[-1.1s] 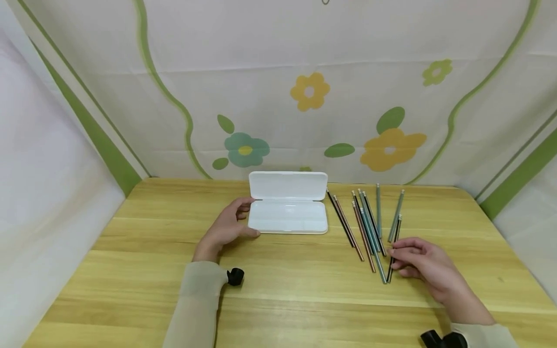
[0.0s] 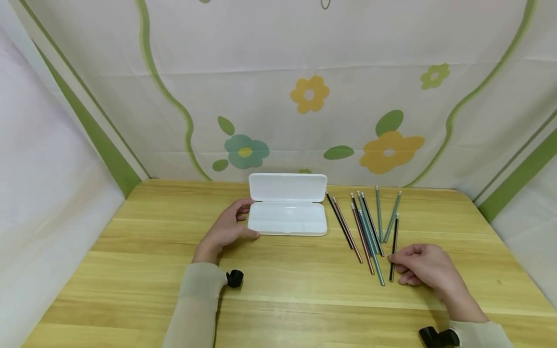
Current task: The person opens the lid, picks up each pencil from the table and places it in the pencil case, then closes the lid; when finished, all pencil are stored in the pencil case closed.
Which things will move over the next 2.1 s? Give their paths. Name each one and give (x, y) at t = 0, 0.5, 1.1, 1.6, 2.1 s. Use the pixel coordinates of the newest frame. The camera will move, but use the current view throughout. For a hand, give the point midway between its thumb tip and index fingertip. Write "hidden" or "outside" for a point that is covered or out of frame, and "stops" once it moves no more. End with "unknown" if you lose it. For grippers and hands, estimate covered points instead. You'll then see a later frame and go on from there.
black striped pencil: (395, 246) (398, 248) (403, 240) (389, 237) (374, 228)
right hand: (395, 261) (400, 260) (410, 256) (410, 253) (392, 241)

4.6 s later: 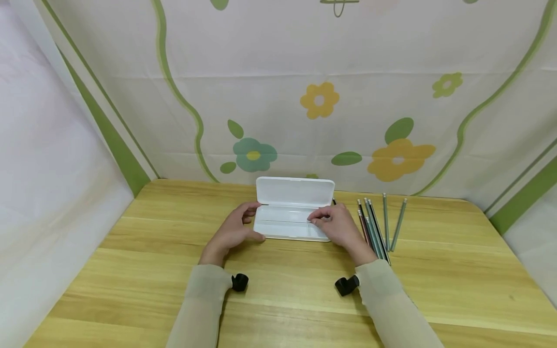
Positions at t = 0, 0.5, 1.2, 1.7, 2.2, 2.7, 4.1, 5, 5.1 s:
right hand: (312, 221) (313, 221) (321, 212) (337, 202) (338, 204) (338, 205) (396, 229) (400, 236) (400, 237)

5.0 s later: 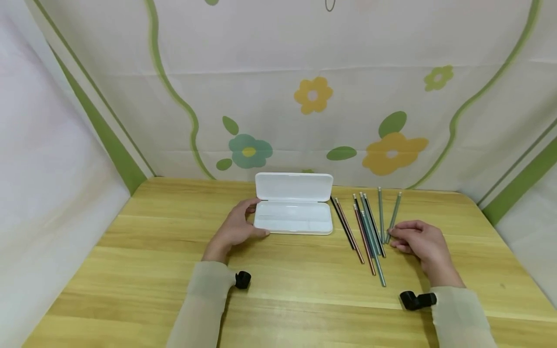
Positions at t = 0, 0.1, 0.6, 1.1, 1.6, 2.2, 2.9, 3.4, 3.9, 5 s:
teal pencil: (394, 216) (394, 216) (393, 216) (393, 216) (390, 215) (389, 216) (391, 215) (392, 215) (397, 207) (343, 179)
right hand: (394, 230) (395, 230) (394, 230) (393, 231) (392, 231) (395, 231) (400, 229) (400, 228) (407, 221) (366, 202)

